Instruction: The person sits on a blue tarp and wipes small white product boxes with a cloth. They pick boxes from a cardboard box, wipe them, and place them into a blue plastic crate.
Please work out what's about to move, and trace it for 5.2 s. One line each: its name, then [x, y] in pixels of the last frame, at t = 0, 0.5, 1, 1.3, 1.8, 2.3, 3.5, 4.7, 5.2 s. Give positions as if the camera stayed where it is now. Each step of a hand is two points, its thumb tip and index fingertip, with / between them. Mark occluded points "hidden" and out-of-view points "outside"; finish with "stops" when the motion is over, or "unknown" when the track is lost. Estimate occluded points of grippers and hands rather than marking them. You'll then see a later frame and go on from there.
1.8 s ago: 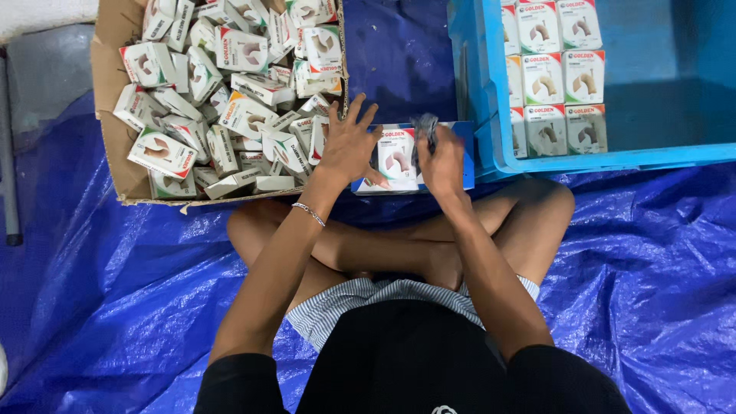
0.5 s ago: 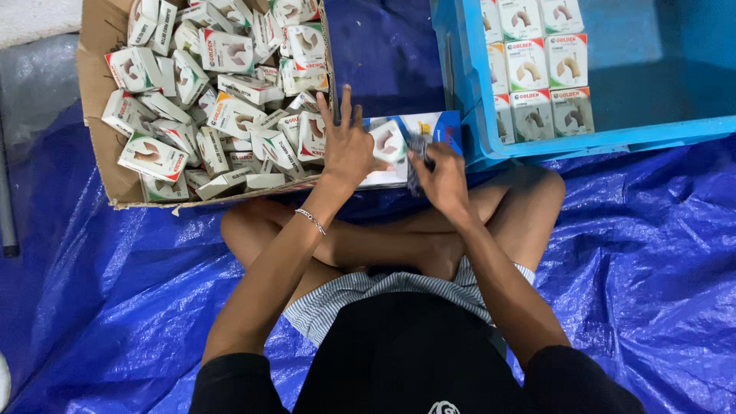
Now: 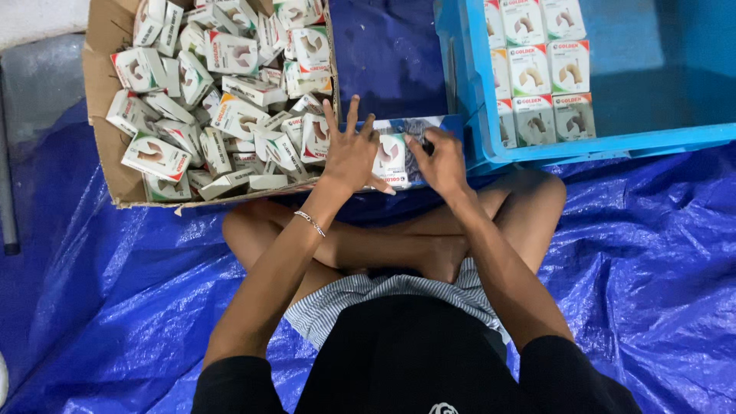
dark grey wiping cloth: [416, 136] [417, 141] [419, 129] [420, 176] [415, 120] [419, 180] [418, 131] [417, 122] [419, 173]
left hand: [389, 190]/[374, 135] [401, 162]/[359, 149] [387, 175]/[369, 141] [390, 176]/[370, 141] [398, 183]/[370, 132] [391, 185]/[370, 135] [403, 159]/[364, 159] [389, 172]/[364, 140] [393, 175]/[362, 155]
right hand: [407, 135]/[426, 153] [405, 144]/[423, 156] [409, 132]/[422, 145] [412, 171]/[427, 183] [404, 121]/[412, 125] [407, 175]/[425, 189] [411, 128]/[419, 142] [408, 124]/[415, 129] [408, 171]/[417, 178]

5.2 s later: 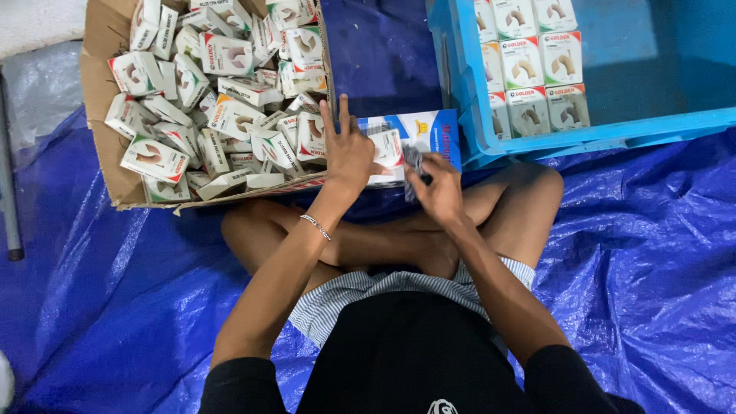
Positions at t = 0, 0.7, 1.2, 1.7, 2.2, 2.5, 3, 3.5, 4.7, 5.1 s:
dark grey wiping cloth: [414, 168] [412, 174] [410, 136] [414, 165] [408, 127] [402, 140] [392, 160] stops
small white Golden product box: [384, 153] [384, 159] [385, 159] [385, 159] [382, 152] [371, 138] [404, 109] [505, 3] outside outside
left hand: [389, 171]/[358, 152] [386, 185]/[366, 136] [386, 187]/[367, 135] [385, 186]/[368, 136] [379, 182]/[359, 128] [372, 173]/[348, 112] [405, 147]/[377, 84] [487, 46]/outside [489, 6]/outside [489, 11]/outside
right hand: [403, 166]/[412, 173] [403, 172]/[416, 187] [401, 134]/[410, 152] [407, 164]/[426, 178] [401, 130]/[415, 116] [373, 164]/[376, 135] [415, 150]/[406, 75] [518, 38]/outside [510, 0]/outside outside

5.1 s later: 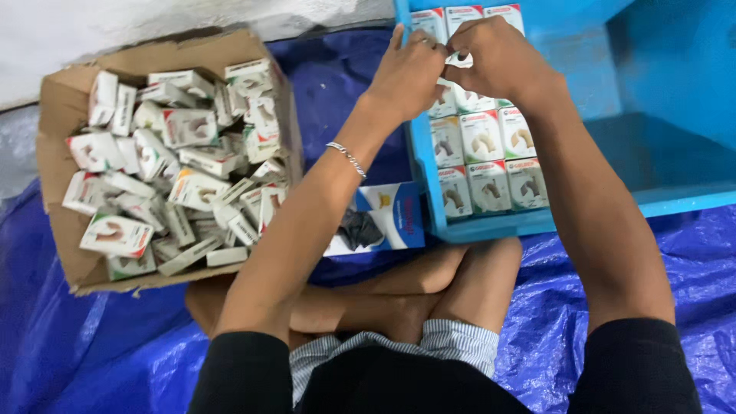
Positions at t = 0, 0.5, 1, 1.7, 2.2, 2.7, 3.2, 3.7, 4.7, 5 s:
dark grey wiping cloth: [359, 229] [359, 229] [359, 229] [359, 229] [358, 210] [352, 202] [341, 235] [340, 232] [337, 198] [352, 229]
small white Golden product box: [271, 209] [271, 209] [263, 195] [263, 196] [327, 209] [346, 211] [346, 203] [347, 203] [345, 214] [347, 208]
left hand: [443, 90]/[442, 58] [279, 176]/[266, 170] [267, 240]/[262, 178] [264, 236]/[254, 150] [314, 236]/[316, 180] [336, 238]/[327, 187] stops
right hand: [444, 70]/[456, 61] [282, 181]/[274, 168] [284, 230]/[284, 193] [270, 233]/[242, 180] [358, 223]/[355, 198] [360, 212]/[349, 182] [348, 247]/[343, 236] [339, 249]/[339, 235] [339, 212]/[337, 199] [347, 240]/[356, 227]

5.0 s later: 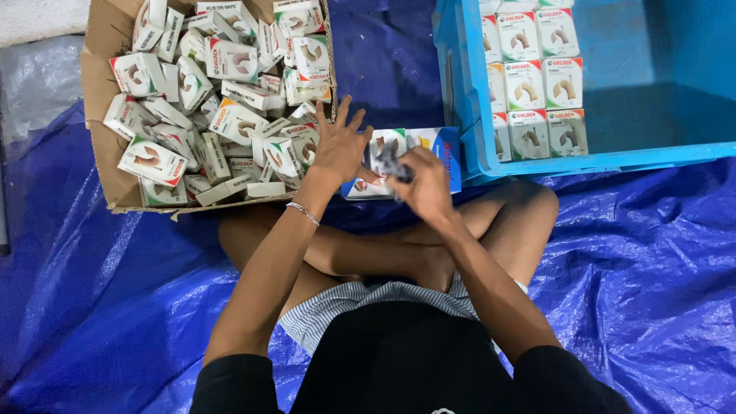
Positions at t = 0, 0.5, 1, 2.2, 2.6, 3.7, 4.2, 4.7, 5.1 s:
dark grey wiping cloth: [393, 168] [403, 133] [416, 167] [428, 158] [422, 172] [430, 179] [425, 174] [411, 142] [421, 186]
small white Golden product box: [386, 151] [384, 159] [387, 155] [390, 166] [389, 162] [391, 168] [391, 166] [389, 165] [387, 173]
left hand: [375, 179]/[371, 133] [358, 179]/[368, 132] [378, 181]/[369, 139] [400, 168]/[372, 135] [391, 187]/[374, 134] [378, 181]/[390, 127] [381, 191]/[377, 143] [379, 189]/[379, 144] [375, 189]/[391, 151]
right hand: [387, 179]/[398, 165] [402, 139]/[404, 130] [407, 164]/[415, 156] [424, 156]/[428, 150] [417, 169]/[419, 162] [424, 174]/[432, 167] [421, 171]/[428, 164] [403, 136]/[405, 131] [414, 181]/[417, 175]

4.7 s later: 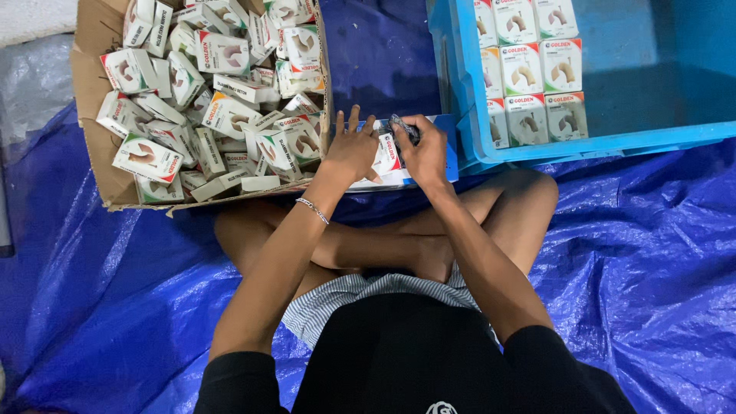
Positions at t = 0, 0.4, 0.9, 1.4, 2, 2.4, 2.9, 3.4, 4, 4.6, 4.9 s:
dark grey wiping cloth: [404, 130] [415, 175] [422, 160] [415, 140] [418, 167] [403, 141] [384, 165] [388, 147] [394, 144] [399, 159] [381, 162]
left hand: [375, 179]/[374, 134] [371, 180]/[386, 141] [393, 179]/[358, 135] [382, 188]/[386, 133] [381, 190]/[376, 128] [377, 194]/[373, 131] [375, 192]/[374, 133] stops
right hand: [397, 124]/[398, 120] [409, 170]/[412, 164] [418, 155]/[424, 151] [407, 128]/[412, 124] [415, 167]/[418, 156] [401, 145]/[403, 129] [382, 170]/[380, 157] [388, 155]/[386, 142] [392, 151]/[394, 143] [393, 161]/[397, 156] [374, 167]/[377, 157]

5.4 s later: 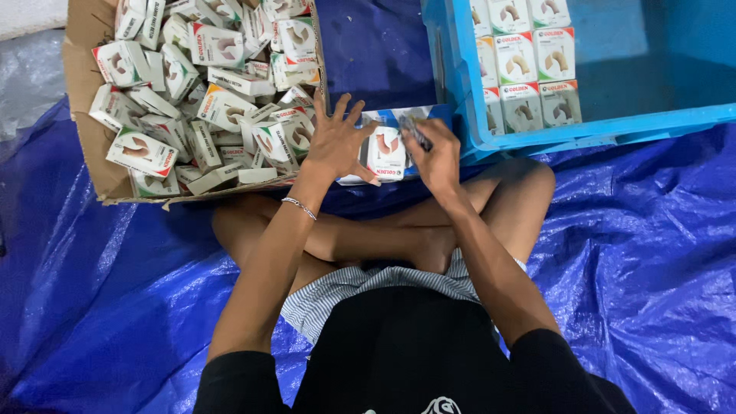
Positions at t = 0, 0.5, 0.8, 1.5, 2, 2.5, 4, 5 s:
dark grey wiping cloth: [414, 131] [417, 134] [418, 137] [405, 123] [418, 142] [411, 145] [403, 151] [403, 151]
small white Golden product box: [386, 153] [375, 142] [381, 142] [384, 147] [385, 150] [382, 146] [438, 65] outside
left hand: [373, 181]/[375, 128] [355, 161]/[360, 120] [384, 167]/[360, 131] [371, 171]/[371, 128] [375, 152]/[375, 121] [382, 174]/[363, 122] [428, 117]/[423, 29] outside
right hand: [403, 129]/[409, 125] [412, 132]/[416, 139] [408, 134]/[413, 140] [392, 119]/[400, 126] [412, 139]/[416, 147] [401, 142]/[407, 147] [446, 116]/[454, 23] outside

